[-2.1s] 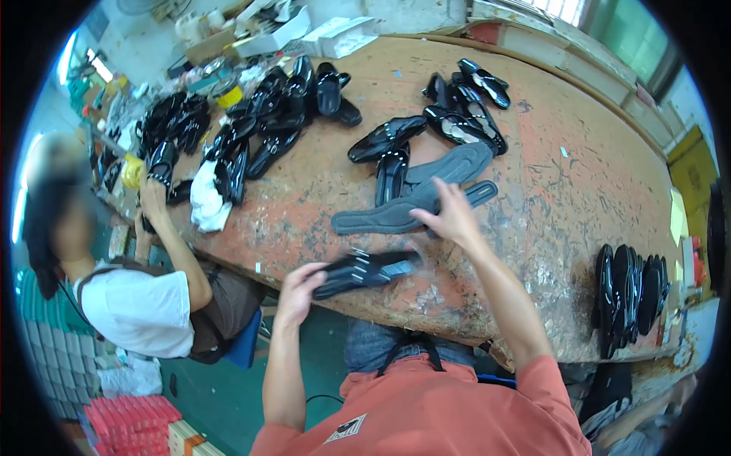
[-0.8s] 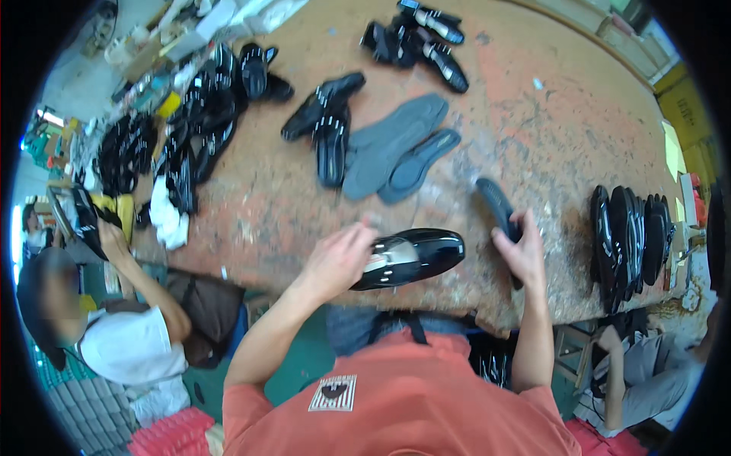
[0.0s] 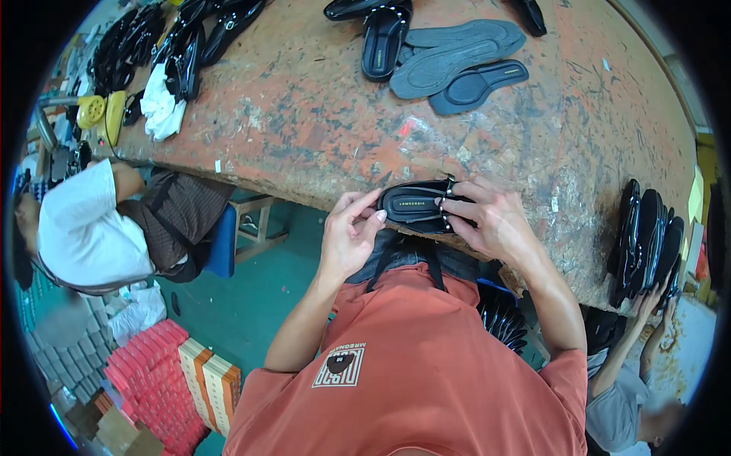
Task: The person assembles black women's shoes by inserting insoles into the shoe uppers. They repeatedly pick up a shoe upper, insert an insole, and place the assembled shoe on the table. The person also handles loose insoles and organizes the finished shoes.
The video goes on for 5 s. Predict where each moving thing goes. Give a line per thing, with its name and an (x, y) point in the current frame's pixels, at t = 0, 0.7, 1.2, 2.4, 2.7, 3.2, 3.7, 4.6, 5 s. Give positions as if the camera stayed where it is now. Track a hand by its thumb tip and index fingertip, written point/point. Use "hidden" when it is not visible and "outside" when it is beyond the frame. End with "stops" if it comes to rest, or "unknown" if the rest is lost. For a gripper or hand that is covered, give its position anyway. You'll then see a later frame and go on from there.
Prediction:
black patent studded mule: (434, 205) (437, 207) (463, 208) (466, 197) (464, 197) (530, 189) (267, 86) (245, 84) (245, 84)
black patent studded mule: hidden hidden hidden hidden hidden hidden hidden outside (439, 174)
dark gray insole: (420, 205) (427, 207) (477, 208) (479, 194) (470, 198) hidden hidden hidden hidden
dark gray insole: (455, 62) (455, 62) (455, 62) (455, 62) (455, 62) (455, 62) (455, 62) (545, 186) (559, 191)
left hand: (379, 214)/(380, 191) (396, 198)/(380, 192) (411, 243)/(450, 211) (431, 240)/(478, 206) (422, 239)/(462, 208) (537, 208)/(570, 167) (262, 127)/(253, 123) outside (386, 162)/(388, 153)
right hand: (457, 218)/(449, 204) (463, 223)/(465, 190) (475, 230)/(493, 201) (475, 228)/(492, 162) (473, 226)/(493, 161) (499, 229)/(498, 207) (471, 59)/(466, 49) (536, 210)/(557, 189) (549, 202)/(571, 194)

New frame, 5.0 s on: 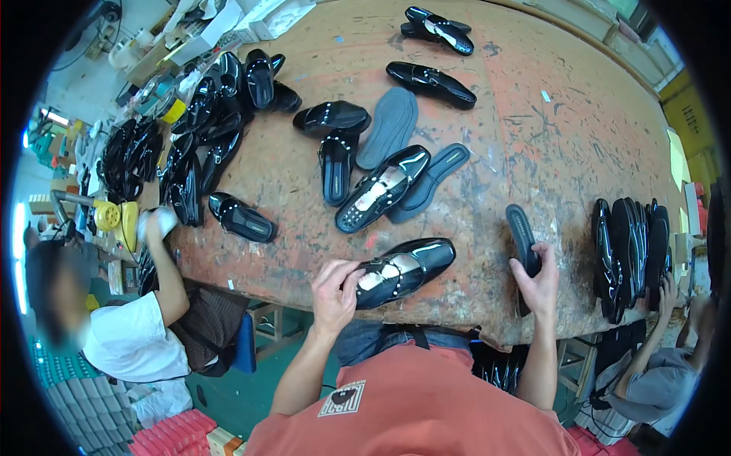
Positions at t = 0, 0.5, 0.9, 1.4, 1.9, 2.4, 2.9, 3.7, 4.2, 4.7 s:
black patent studded mule: (405, 271) (412, 291) (407, 292) (405, 292) (421, 292) (429, 289) (420, 290) (432, 285) stops
dark gray insole: (522, 249) (430, 289) (398, 291) (402, 290) (442, 286) (444, 281) (430, 285) hidden hidden hidden
left hand: (360, 271)/(361, 263) (364, 298)/(358, 282) (365, 303)/(363, 283) (378, 292)/(366, 285) (392, 317)/(418, 288) (394, 320)/(414, 302) (391, 323)/(417, 304) (404, 327)/(439, 288) (420, 323)/(453, 283) (430, 315)/(445, 289)
right hand: (514, 262)/(534, 246) (455, 299)/(447, 285) (421, 299)/(415, 289) (427, 302)/(423, 279) (443, 290)/(448, 263) (433, 297)/(433, 287) (433, 303)/(430, 271) (450, 305)/(446, 246) stops

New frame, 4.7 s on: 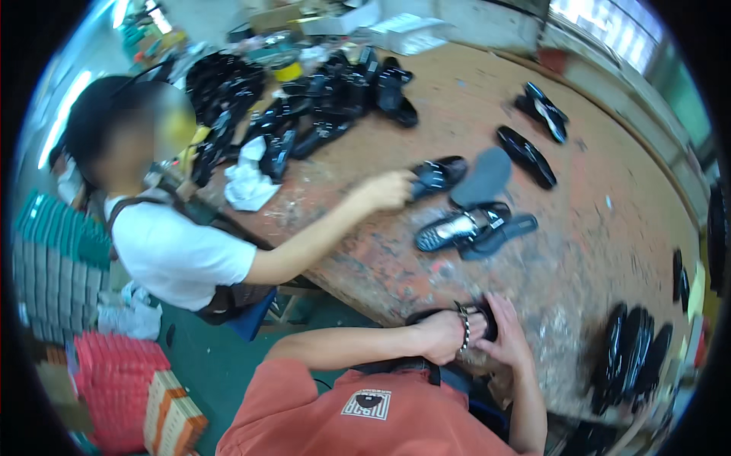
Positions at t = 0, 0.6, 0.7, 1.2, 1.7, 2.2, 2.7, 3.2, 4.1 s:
black patent studded mule: (468, 325) (543, 312) (546, 319) (531, 313) (335, 164) stops
black patent studded mule: (461, 227) (461, 227) (461, 227) (461, 227) (461, 227) (444, 238) (385, 215) stops
dark gray insole: (482, 178) (482, 178) (482, 178) (482, 178) (482, 178) (507, 173) (430, 250) (442, 278) (429, 276)
dark gray insole: hidden hidden hidden hidden hidden (511, 179) (416, 255) (425, 286) (414, 278)
dark gray insole: hidden hidden hidden hidden hidden (511, 180) (414, 256) (422, 288) (413, 280)
left hand: (452, 352)/(474, 334) (528, 324)/(549, 293) (533, 327)/(557, 298) (515, 311)/(532, 285) (332, 219)/(312, 207) (412, 260)/(412, 214) (430, 259)/(450, 242) (439, 288)/(444, 270) (426, 278)/(426, 269)
right hand: (473, 348)/(489, 295) (498, 348)/(510, 331) (505, 354)/(514, 335) (499, 369)/(506, 347) (490, 190)/(475, 170) (527, 188)/(527, 178) (442, 298)/(456, 272) (446, 295)/(448, 269) (437, 288)/(442, 269)

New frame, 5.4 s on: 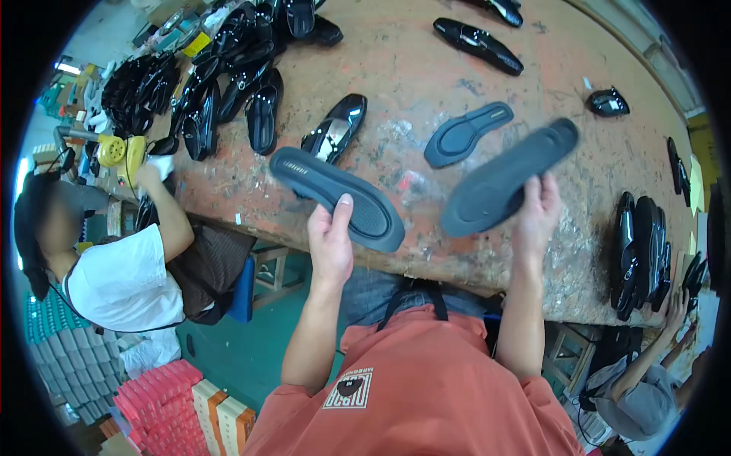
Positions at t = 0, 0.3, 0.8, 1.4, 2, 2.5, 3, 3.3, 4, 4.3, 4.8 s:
black patent studded mule: (479, 46) (479, 46) (479, 46) (479, 46) (479, 46) (479, 46) (449, 63) (428, 238) (424, 249) (419, 248) (426, 245)
dark gray insole: (509, 178) (439, 123) stops
dark gray insole: (338, 198) (481, 174) (438, 210) (524, 164) stops
dark gray insole: (338, 202) (476, 180) (423, 239) (375, 219) (427, 233) (525, 219) (501, 253) (526, 245) (427, 245) (413, 244) (418, 243)
left hand: (349, 196)/(358, 186) (476, 176)/(445, 130) (410, 195)/(409, 194) (348, 188)/(360, 183) (415, 224)/(414, 204) (500, 111)/(489, 115) (413, 73)/(423, 50) (381, 223)/(400, 219) (376, 248)/(376, 230) (381, 248)/(379, 229) (392, 229)/(382, 230)
right hand: (532, 172)/(525, 161) (494, 179)/(497, 161) (444, 198)/(445, 197) (523, 166)/(529, 147) (416, 192)/(425, 154) (526, 199)/(526, 190) (490, 277)/(517, 236) (515, 265)/(537, 250) (449, 264)/(445, 248) (436, 259)/(432, 247) (446, 261)/(442, 234)

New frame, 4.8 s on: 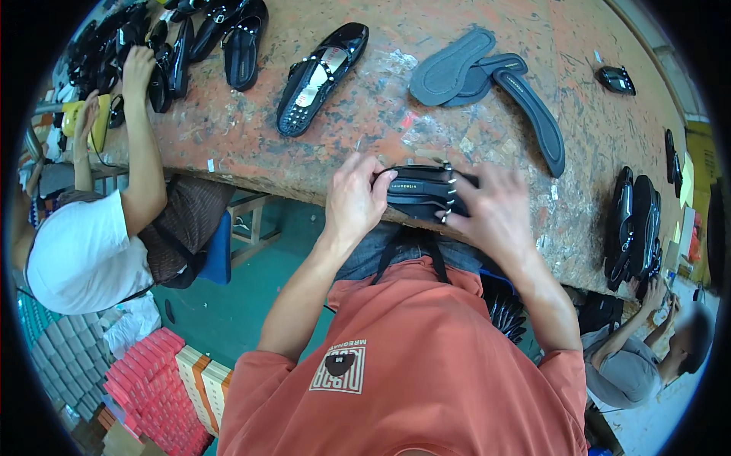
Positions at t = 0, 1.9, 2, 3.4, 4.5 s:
black patent studded mule: (322, 79) (322, 79) (322, 79) (318, 77) (434, 197)
black patent studded mule: (432, 193) (451, 196) (451, 196) (243, 45) (243, 45)
dark gray insole: (533, 120) (533, 120) (533, 120) (519, 105) (425, 191)
dark gray insole: (420, 189) (472, 195) (472, 195) hidden hidden
left hand: (391, 173)/(380, 174) (437, 230)/(469, 201) (440, 230)/(470, 200) (315, 114)/(280, 84) (385, 199)/(386, 176)
right hand: (451, 211)/(449, 181) (468, 225)/(494, 154) (469, 225)/(494, 153) (514, 131)/(540, 125) (459, 206)/(443, 189)

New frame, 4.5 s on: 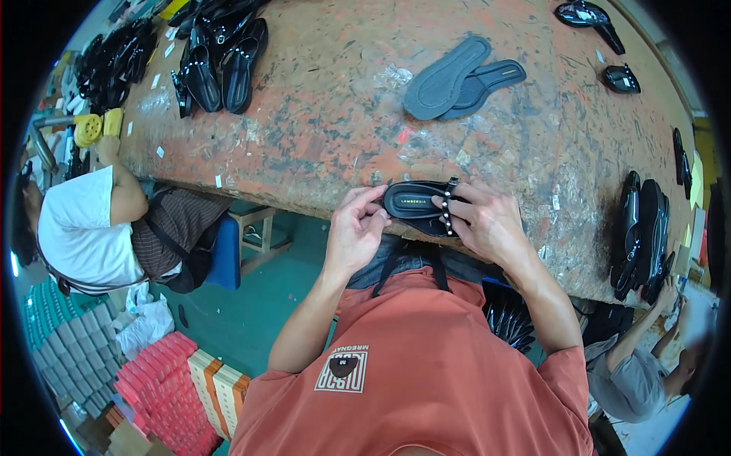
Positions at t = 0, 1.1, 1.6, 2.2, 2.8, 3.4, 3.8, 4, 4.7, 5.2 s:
black patent studded mule: (434, 207) (455, 210) (466, 210) (466, 208) (461, 210) (532, 224) (271, 78) (278, 76) (282, 61) (282, 61)
black patent studded mule: outside outside outside outside outside outside outside outside (345, 40) (336, 12)
black patent studded mule: outside outside outside outside outside outside outside outside outside (470, 180)
dark gray insole: (423, 203) (472, 211) (482, 205) (474, 206) (445, 210) (329, 135) (268, 103) (273, 105) (280, 83) (280, 83)
left hand: (384, 212)/(384, 188) (413, 237)/(450, 209) (408, 236)/(444, 223) (426, 240)/(470, 217) (421, 233)/(439, 189) (527, 257)/(570, 210) (288, 121)/(253, 112) (288, 128)/(249, 114) (297, 123)/(260, 99) (378, 62)/(398, 36)
right hand: (457, 217)/(440, 201) (478, 213)/(495, 184) (463, 222)/(463, 206) (470, 236)/(498, 170) (473, 235)/(489, 180) (501, 254)/(492, 228) (524, 22)/(535, 6) outside outside (504, 134)/(493, 121)

